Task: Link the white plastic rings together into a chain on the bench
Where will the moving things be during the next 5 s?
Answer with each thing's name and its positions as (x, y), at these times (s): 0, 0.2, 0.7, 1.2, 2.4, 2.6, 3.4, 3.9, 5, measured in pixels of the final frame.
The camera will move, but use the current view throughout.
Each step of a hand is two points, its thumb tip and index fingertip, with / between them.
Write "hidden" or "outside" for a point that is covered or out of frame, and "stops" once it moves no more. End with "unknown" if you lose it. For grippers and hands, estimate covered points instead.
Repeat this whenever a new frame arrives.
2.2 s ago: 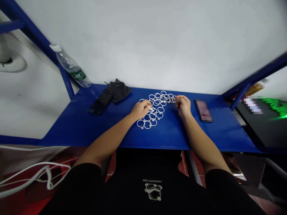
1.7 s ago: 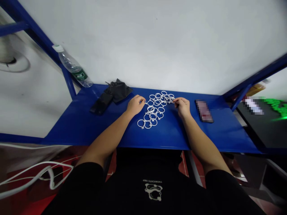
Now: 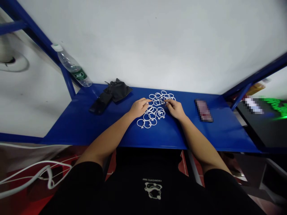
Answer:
white plastic ring: hidden hidden (166, 103) (166, 107) (165, 112) (165, 113) (166, 112) (167, 115) (167, 115)
white plastic ring: hidden hidden hidden hidden hidden hidden hidden (169, 103) (170, 97)
left hand: (146, 103)/(152, 101) (147, 104)/(152, 101) (146, 104)/(152, 103) (145, 104)/(152, 104) (148, 103)/(150, 102) (150, 105)/(150, 101) (148, 105)/(148, 100) (146, 103)/(147, 104) (149, 102)/(151, 100)
right hand: (166, 103)/(163, 101) (167, 104)/(164, 104) (167, 105)/(164, 105) (170, 106)/(168, 108) (164, 105)/(161, 103) (165, 105)/(161, 103) (164, 107)/(162, 105) (165, 105)/(164, 106) (169, 100)/(170, 98)

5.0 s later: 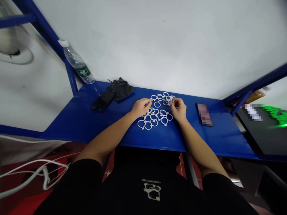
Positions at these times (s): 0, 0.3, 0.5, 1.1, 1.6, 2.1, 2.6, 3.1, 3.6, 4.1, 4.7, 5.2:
white plastic ring: (157, 105) (157, 105) (157, 105) (157, 105) (157, 105) (157, 105) (157, 105) (157, 105) (150, 105) (148, 106) (146, 105) (148, 103)
left hand: (151, 102)/(153, 100) (149, 103)/(154, 102) (151, 104)/(154, 103) (149, 104)/(153, 103) (148, 105)/(152, 105) (147, 106)/(151, 109) (153, 110)/(156, 110) (158, 114)/(159, 108) (153, 105)/(151, 99) (152, 106)/(150, 103) (147, 105)/(148, 105) (148, 102)/(150, 100)
right hand: (171, 102)/(172, 100) (172, 101)/(171, 97) (172, 102)/(169, 99) (172, 104)/(167, 102) (172, 104)/(166, 102) (171, 105)/(165, 102) (171, 107)/(165, 106) (167, 111)/(161, 110) (167, 111)/(162, 105) (170, 104)/(167, 101) (167, 107)/(165, 105) (166, 107)/(164, 104)

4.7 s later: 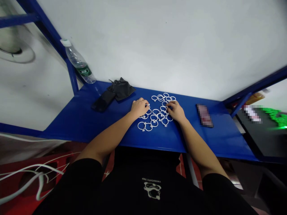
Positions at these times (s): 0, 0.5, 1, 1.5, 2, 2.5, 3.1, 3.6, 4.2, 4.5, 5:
left hand: (147, 105)/(148, 105) (149, 103)/(151, 101) (150, 102)/(152, 101) (149, 103)/(150, 102) (148, 105)/(150, 104) (148, 103)/(151, 106) (147, 102)/(153, 102) (152, 107)/(155, 105) (155, 110)/(157, 106) stops

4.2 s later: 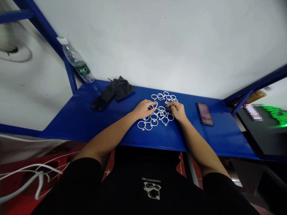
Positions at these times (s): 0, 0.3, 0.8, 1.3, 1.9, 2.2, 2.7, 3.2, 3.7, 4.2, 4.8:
white plastic ring: hidden hidden hidden hidden (157, 107) (157, 107) (147, 95) (147, 96) (149, 97) (149, 98) (151, 101)
white plastic ring: hidden hidden hidden hidden hidden (164, 106) (177, 98) (175, 101) (174, 100) (163, 109) hidden
left hand: (154, 109)/(157, 104) (154, 109)/(156, 103) (154, 108)/(156, 106) (154, 106)/(155, 105) (158, 111)/(159, 108) (155, 108)/(158, 106) (149, 101)/(153, 90) (148, 101)/(153, 92) (149, 103)/(153, 102) (148, 103)/(154, 101) (149, 104)/(156, 101)
right hand: (171, 106)/(166, 106) (168, 109)/(162, 105) (170, 106)/(168, 103) (170, 104)/(167, 104) (161, 110)/(158, 110) (166, 106)/(162, 106) (177, 98)/(179, 96) (176, 99)/(174, 98) (175, 102)/(172, 100) (169, 108)/(166, 106) (166, 107)/(165, 102)

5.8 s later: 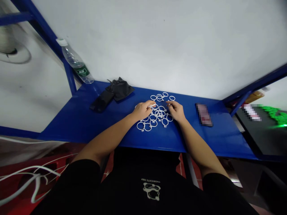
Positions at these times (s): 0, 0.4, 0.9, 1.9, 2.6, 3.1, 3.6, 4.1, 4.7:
white plastic ring: (159, 96) (159, 96) (159, 96) (159, 96) (159, 96) (159, 96) (159, 96) (159, 96) (165, 99)
white plastic ring: (153, 97) (153, 97) (153, 97) (150, 100) (152, 106) hidden hidden hidden hidden
white plastic ring: (172, 98) (172, 98) (172, 98) (172, 103) (171, 103) (168, 105) (162, 107) hidden hidden
left hand: (149, 108)/(155, 103) (156, 110)/(156, 108) (156, 108)/(156, 100) (151, 103)/(153, 100) (149, 104)/(154, 105) (149, 106)/(156, 106) (150, 107)/(156, 104) (152, 107)/(155, 107) (154, 108)/(156, 109)
right hand: (169, 105)/(165, 103) (170, 106)/(165, 105) (163, 111)/(158, 108) (171, 104)/(169, 104) (171, 106)/(166, 105) (171, 107)/(167, 110) (166, 111)/(163, 101) (167, 103)/(165, 98) (164, 102)/(165, 102)

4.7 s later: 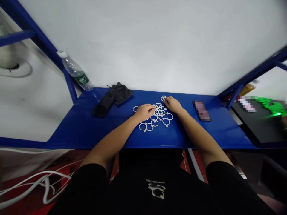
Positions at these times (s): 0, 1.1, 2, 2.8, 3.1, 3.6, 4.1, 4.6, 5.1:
white plastic ring: (164, 97) (163, 102) (160, 103) (162, 102) (159, 104) (161, 101) (163, 101) (161, 101) (160, 102)
white plastic ring: (163, 99) (161, 101) (156, 104) hidden hidden hidden hidden hidden hidden
white plastic ring: (164, 100) (161, 101) (160, 103) (161, 103) (155, 105) (152, 102) (152, 103) (153, 105) hidden
left hand: (154, 109)/(156, 109) (153, 107)/(155, 105) (148, 104)/(154, 103) (156, 109)/(158, 107) (155, 108)/(155, 106) (152, 106)/(155, 103) (150, 107)/(155, 105) (148, 107)/(154, 106) (151, 108)/(155, 107)
right hand: (163, 101)/(164, 102) (158, 104)/(158, 105) (158, 105)/(157, 106) (157, 106)/(156, 103) (154, 109)/(153, 105) (159, 104)/(156, 102) (159, 104)/(157, 101) (161, 103)/(158, 104) (162, 103)/(160, 107)

